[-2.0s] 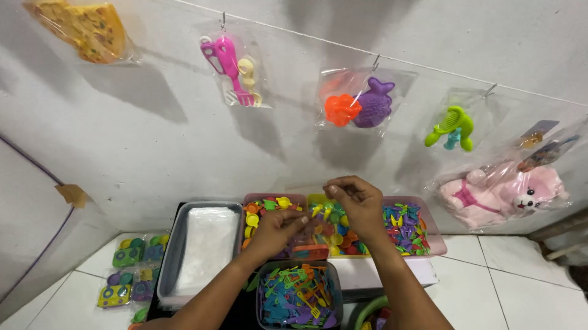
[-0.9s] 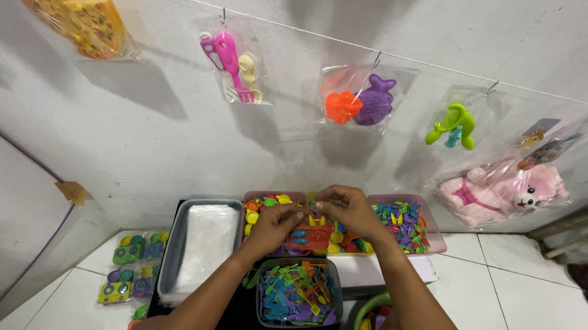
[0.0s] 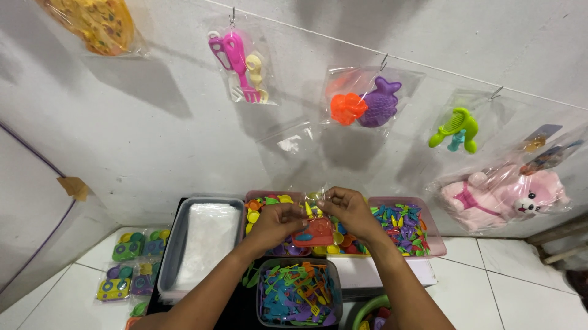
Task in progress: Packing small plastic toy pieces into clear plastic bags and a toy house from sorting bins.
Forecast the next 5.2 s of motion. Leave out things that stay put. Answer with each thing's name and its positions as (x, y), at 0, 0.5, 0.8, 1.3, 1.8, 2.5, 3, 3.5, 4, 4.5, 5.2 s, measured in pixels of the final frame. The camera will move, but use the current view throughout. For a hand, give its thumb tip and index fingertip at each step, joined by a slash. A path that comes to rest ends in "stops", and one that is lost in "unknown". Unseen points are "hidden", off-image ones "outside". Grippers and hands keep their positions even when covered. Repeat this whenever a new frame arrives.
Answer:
clear plastic bag with orange toy stove: (309, 206) (310, 210) (305, 199) (299, 186) (293, 187) (292, 193) (289, 188) (279, 185) (288, 182) (294, 181) (302, 206)
small yellow two-pronged toy piece: (313, 211) (313, 209) (310, 207) (306, 197) (301, 200) (302, 205) (303, 200) (292, 192) (292, 191) (298, 199) (298, 222)
left hand: (306, 224)/(305, 215) (306, 224)/(307, 215) (307, 223)/(305, 217) (300, 204)/(302, 206) (306, 201)/(301, 205) (304, 196)/(297, 209) (302, 196)/(297, 204) (290, 185)/(292, 192) (287, 191)/(288, 178) (291, 200)/(288, 181) (290, 219)/(293, 200)
right hand: (319, 205)/(319, 204) (321, 197)/(323, 208) (318, 201)/(323, 214) (319, 216)/(315, 206) (314, 214)/(308, 207) (312, 213)/(311, 201) (315, 200)/(311, 201) (311, 201)/(311, 193) (312, 195)/(311, 192) (309, 196)/(308, 194) (314, 190)/(312, 189)

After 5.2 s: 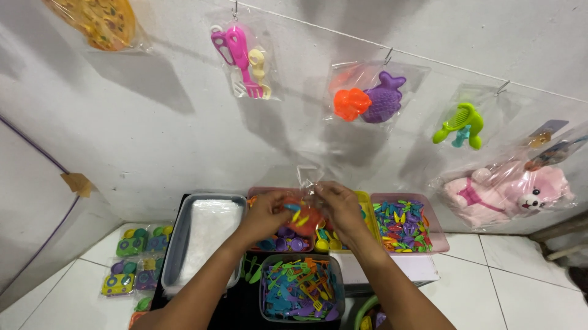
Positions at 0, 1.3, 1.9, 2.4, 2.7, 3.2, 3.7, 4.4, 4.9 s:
clear plastic bag with orange toy stove: (303, 202) (308, 206) (302, 208) (267, 195) (270, 187) (269, 187) (269, 188) (274, 191) (275, 189)
left hand: (291, 215)/(294, 196) (298, 209)/(305, 203) (306, 201)/(315, 207) (257, 181)/(259, 169) (256, 179)/(262, 169) (257, 181)/(267, 173) (258, 181)/(272, 177) (264, 185)/(277, 180) (265, 185)/(277, 181)
right hand: (315, 186)/(313, 185) (334, 182)/(333, 169) (316, 200)/(339, 161) (292, 260)/(283, 257) (285, 307)/(272, 300) (276, 284)/(280, 286) (291, 283)/(283, 278) (315, 275)/(324, 283) (304, 270)/(299, 267)

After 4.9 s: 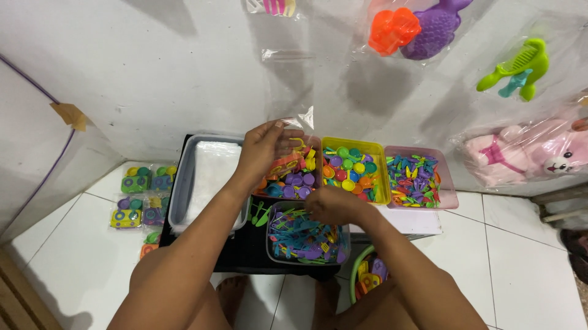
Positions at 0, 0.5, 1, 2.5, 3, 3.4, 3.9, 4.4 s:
clear plastic bag with orange toy stove: (289, 130) (291, 131) (295, 132) (313, 164) (301, 157) (305, 169) (310, 172) (313, 172)
blue toy utensil set: hidden hidden (315, 219) (335, 158) (370, 120) (378, 107) (355, 117) (350, 121)
left hand: (279, 125)/(292, 122) (279, 124)/(292, 121) (282, 125)/(296, 123) (308, 141)/(315, 137) (303, 137)/(307, 136) (312, 147)/(316, 144) (320, 153)/(325, 150) (319, 153)/(324, 150)
right hand: (314, 217)/(308, 215) (298, 234)/(293, 231) (320, 211)/(319, 213) (342, 149)/(341, 157) (383, 127)/(391, 115) (398, 121)/(410, 111) (374, 124)/(382, 111) (368, 129)/(378, 117)

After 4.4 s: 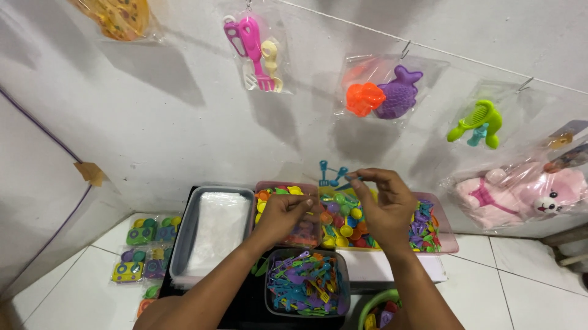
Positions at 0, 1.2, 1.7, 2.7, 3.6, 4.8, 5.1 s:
clear plastic bag with orange toy stove: (308, 220) (306, 221) (311, 221) (310, 219) (310, 218) (314, 215) (318, 212)
blue toy utensil set: (334, 176) (370, 157) (325, 185) (326, 183) (326, 186) (323, 193) (315, 210)
left hand: (312, 203)/(318, 199) (315, 207)/(320, 201) (316, 207)/(321, 203) (315, 204)/(317, 202) (313, 201)/(319, 198) (308, 194)/(317, 195) (322, 217)/(318, 198)
right hand: (351, 182)/(358, 172) (387, 166)/(397, 159) (340, 188)/(346, 177) (343, 190)/(346, 181) (341, 190)/(344, 182) (338, 191)/(335, 184) (340, 188)/(338, 184)

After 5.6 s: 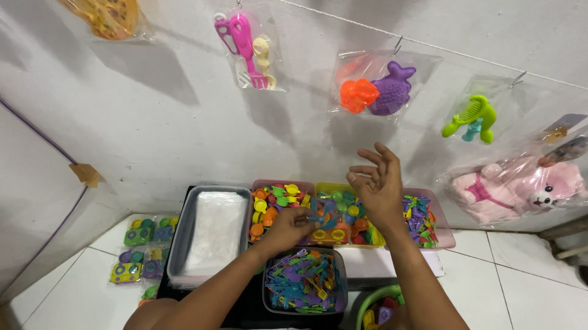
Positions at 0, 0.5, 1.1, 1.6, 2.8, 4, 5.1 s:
clear plastic bag with orange toy stove: (329, 218) (317, 175) (314, 177) (320, 213) (302, 248) (314, 264) (316, 274)
blue toy utensil set: (325, 216) (311, 190) (310, 183) (312, 214) (293, 258) (302, 270) (306, 278)
left hand: (319, 227)/(317, 218) (318, 208)/(314, 197) (308, 205)/(307, 198) (300, 244)/(293, 220) (289, 279)/(294, 273) (300, 287)/(302, 270) (299, 284)/(303, 271)
right hand: (351, 175)/(378, 146) (328, 204)/(328, 195) (316, 199)/(321, 193) (326, 230)/(330, 224) (304, 275)/(310, 258) (314, 274)/(317, 266) (314, 278)/(320, 268)

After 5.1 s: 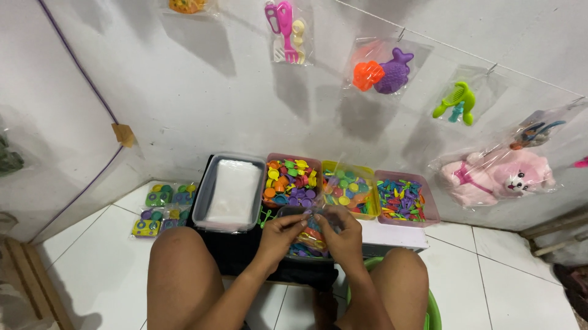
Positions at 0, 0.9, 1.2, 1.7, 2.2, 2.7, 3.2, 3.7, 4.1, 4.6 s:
clear plastic bag with orange toy stove: (320, 218) (316, 217) (318, 218) (312, 216) (306, 203) (304, 205) (306, 207) (303, 212) (301, 217) (303, 217)
left hand: (305, 226)/(308, 217) (300, 219)/(306, 217) (300, 221)/(305, 218) (291, 216)/(297, 215) (288, 213)/(293, 210) (292, 213)/(296, 214) (294, 209)/(295, 216) (291, 209)/(293, 211) (291, 210)/(291, 208) (290, 209)/(294, 213)

